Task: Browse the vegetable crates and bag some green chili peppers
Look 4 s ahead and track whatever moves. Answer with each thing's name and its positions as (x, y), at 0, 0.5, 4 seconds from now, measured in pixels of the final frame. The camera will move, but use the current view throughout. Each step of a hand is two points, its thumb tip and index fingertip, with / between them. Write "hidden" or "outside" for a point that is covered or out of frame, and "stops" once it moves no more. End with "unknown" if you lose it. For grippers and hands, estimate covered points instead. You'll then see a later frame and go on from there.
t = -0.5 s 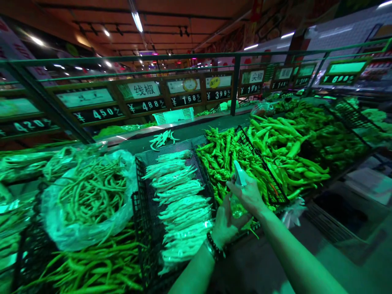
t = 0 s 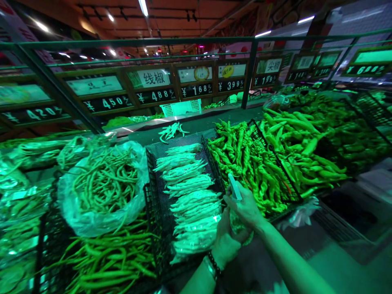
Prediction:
clear spray bottle with a pale nozzle: (236, 211) (266, 240) (357, 139)
left hand: (252, 227)/(240, 208) (283, 272)/(267, 232) (372, 154)/(346, 147)
right hand: (224, 196)/(227, 192) (253, 220)/(254, 208) (349, 121)/(342, 121)

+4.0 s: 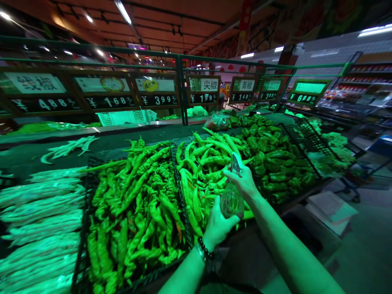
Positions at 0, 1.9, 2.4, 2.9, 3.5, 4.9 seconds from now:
clear spray bottle with a pale nozzle: (233, 193) (246, 277) (262, 275) (285, 266) (297, 258) (251, 167)
right hand: (223, 171)/(226, 166) (226, 264)/(224, 252) (245, 261)/(240, 244) (265, 249)/(261, 236) (282, 240)/(275, 225) (243, 153)/(242, 150)

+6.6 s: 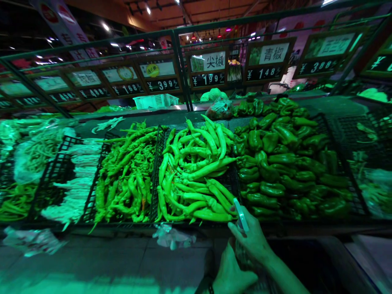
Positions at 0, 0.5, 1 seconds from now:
clear spray bottle with a pale nozzle: (244, 243) (270, 252) (304, 263)
left hand: (261, 276)/(247, 239) outside/(274, 250) outside/(307, 257)
right hand: (230, 223)/(230, 211) (257, 231)/(257, 216) (286, 238)/(283, 221)

